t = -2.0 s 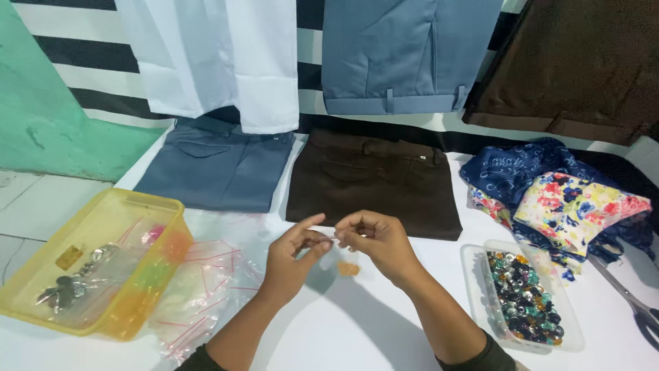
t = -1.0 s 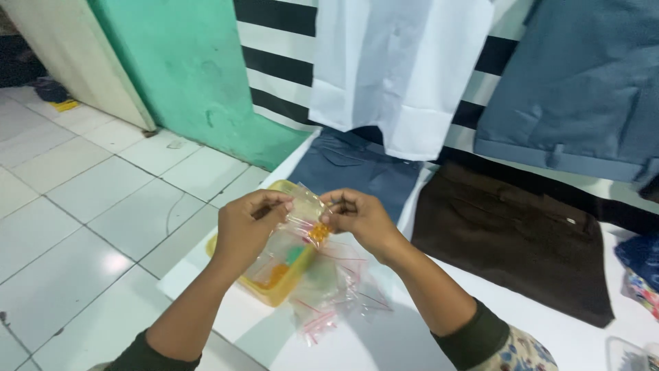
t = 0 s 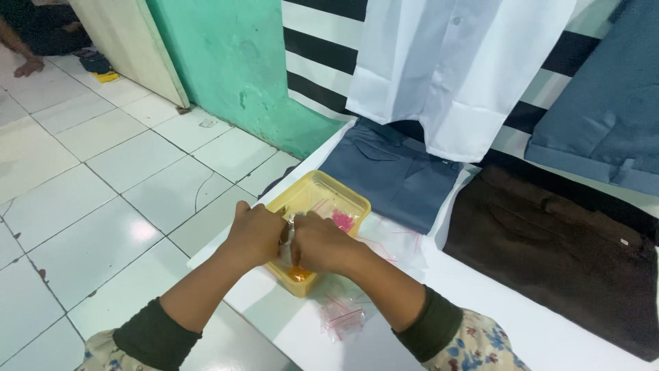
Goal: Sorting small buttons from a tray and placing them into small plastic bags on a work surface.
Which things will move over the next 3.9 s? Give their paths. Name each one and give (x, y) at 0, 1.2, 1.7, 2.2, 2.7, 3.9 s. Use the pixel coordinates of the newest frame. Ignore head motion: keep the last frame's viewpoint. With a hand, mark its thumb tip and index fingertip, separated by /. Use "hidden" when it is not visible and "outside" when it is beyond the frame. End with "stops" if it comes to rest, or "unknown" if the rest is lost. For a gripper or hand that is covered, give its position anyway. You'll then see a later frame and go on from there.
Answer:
left hand: (273, 251)/(277, 244) outside/(563, 361) outside outside outside outside
right hand: (306, 264)/(306, 259) outside outside outside outside outside

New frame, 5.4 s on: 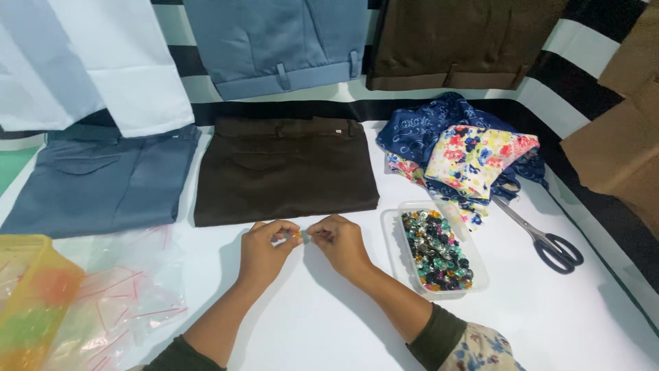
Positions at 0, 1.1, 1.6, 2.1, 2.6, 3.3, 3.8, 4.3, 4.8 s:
orange button: hidden hidden hidden hidden hidden hidden (424, 212) (333, 266) (318, 252)
left hand: (300, 242)/(297, 233) (299, 243)/(302, 209) (410, 232)/(419, 222) (430, 214)/(432, 215) (431, 217)/(433, 216) (435, 204)/(443, 197) (415, 205)/(416, 189) (297, 257)/(303, 248) (298, 250)/(305, 240)
right hand: (315, 239)/(310, 233) (313, 244)/(302, 229) (439, 204)/(433, 198) (448, 214)/(443, 213) (444, 217)/(441, 212) (440, 215)/(442, 210) (421, 213)/(421, 206) (330, 269)/(334, 264) (313, 254)/(311, 246)

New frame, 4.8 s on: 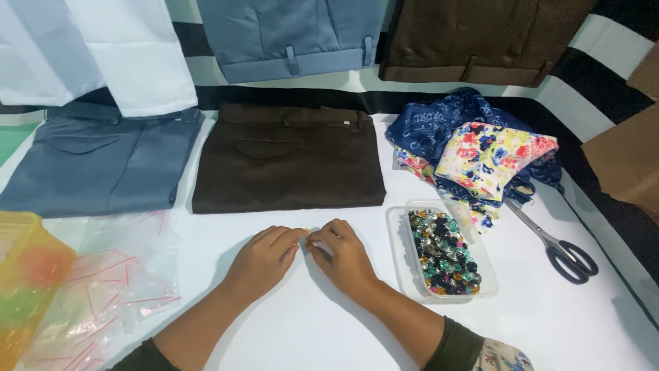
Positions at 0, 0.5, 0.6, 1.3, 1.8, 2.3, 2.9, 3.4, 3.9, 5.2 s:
orange button: (318, 249) (307, 236) (306, 237) stops
orange button: hidden hidden hidden hidden hidden hidden hidden hidden (408, 237) (295, 253)
orange button: hidden hidden hidden hidden hidden hidden hidden hidden (430, 213) (306, 251)
left hand: (298, 245)/(305, 235) (296, 246)/(303, 229) (300, 246)/(305, 230) (413, 245)/(417, 242) (426, 236)/(420, 238) (426, 238)/(422, 235) (427, 238)/(425, 233) (431, 241)/(430, 234) (405, 243)/(409, 235) (295, 262)/(290, 254)
right hand: (313, 250)/(311, 242) (310, 249)/(311, 242) (312, 249)/(311, 241) (458, 219)/(452, 212) (451, 218)/(444, 216) (455, 237)/(444, 233) (445, 227)/(444, 220) (441, 227)/(444, 221) (432, 212)/(434, 208) (313, 255)/(313, 252)

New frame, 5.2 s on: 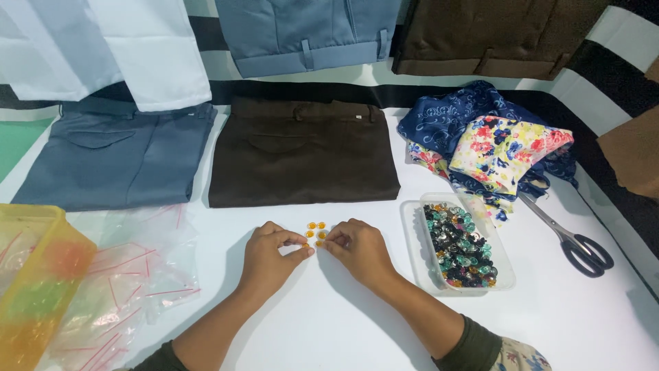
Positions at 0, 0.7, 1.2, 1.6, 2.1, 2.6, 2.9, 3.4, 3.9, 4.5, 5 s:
left hand: (309, 254)/(305, 246) (310, 247)/(305, 245) (360, 241)/(361, 232) (440, 214)/(445, 214) (443, 221)/(441, 221) (441, 211)/(446, 211) (442, 220)/(443, 216) (443, 218)/(440, 220) (447, 222)/(442, 224) (449, 222)/(447, 226) (450, 235)/(455, 235)
right hand: (327, 247)/(327, 244) (329, 245)/(327, 243) (424, 209)/(424, 204) (464, 210)/(457, 203) (460, 224)/(456, 219) (476, 212)/(462, 209) (463, 215)/(464, 211) (462, 223)/(459, 219) (460, 224)/(459, 218) (461, 218)/(462, 216) (467, 212)/(471, 210)

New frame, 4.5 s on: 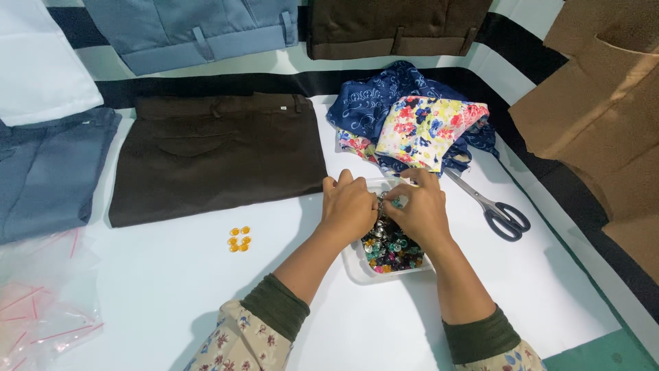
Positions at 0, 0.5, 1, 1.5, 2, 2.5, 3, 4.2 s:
left hand: (374, 208)/(373, 212) (374, 222)/(380, 221) (379, 225)/(380, 220) (383, 225)/(379, 219) (240, 268)/(238, 254) (231, 265)/(233, 250) (133, 255)/(135, 234) (24, 249)/(17, 253)
right hand: (386, 203)/(387, 200) (392, 195)/(395, 193) (390, 196)/(394, 194) (392, 194)/(396, 191) (326, 214)/(326, 211) (244, 258)/(240, 254) (170, 313)/(165, 312) (87, 275)/(77, 275)

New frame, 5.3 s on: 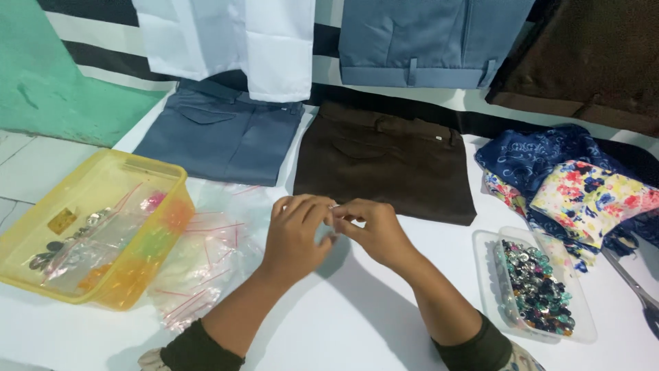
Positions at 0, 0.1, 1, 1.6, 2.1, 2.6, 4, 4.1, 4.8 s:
small clear zip bag: (333, 222) (339, 229) (340, 238) (337, 237) (347, 243) (344, 239) (356, 246) (356, 246) (350, 246)
left hand: (327, 230)/(327, 226) (349, 245)/(342, 231) (358, 244)/(347, 215) (356, 241)/(341, 205) (362, 252)/(352, 211) (359, 247)/(348, 211) (365, 251)/(355, 217) stops
right hand: (333, 225)/(328, 215) (343, 229)/(339, 218) (383, 252)/(379, 251) (377, 250)/(372, 252) (362, 237)/(356, 227) (400, 254)/(389, 258) (386, 243)/(383, 241) (390, 243)/(385, 243) (384, 240)/(379, 233)

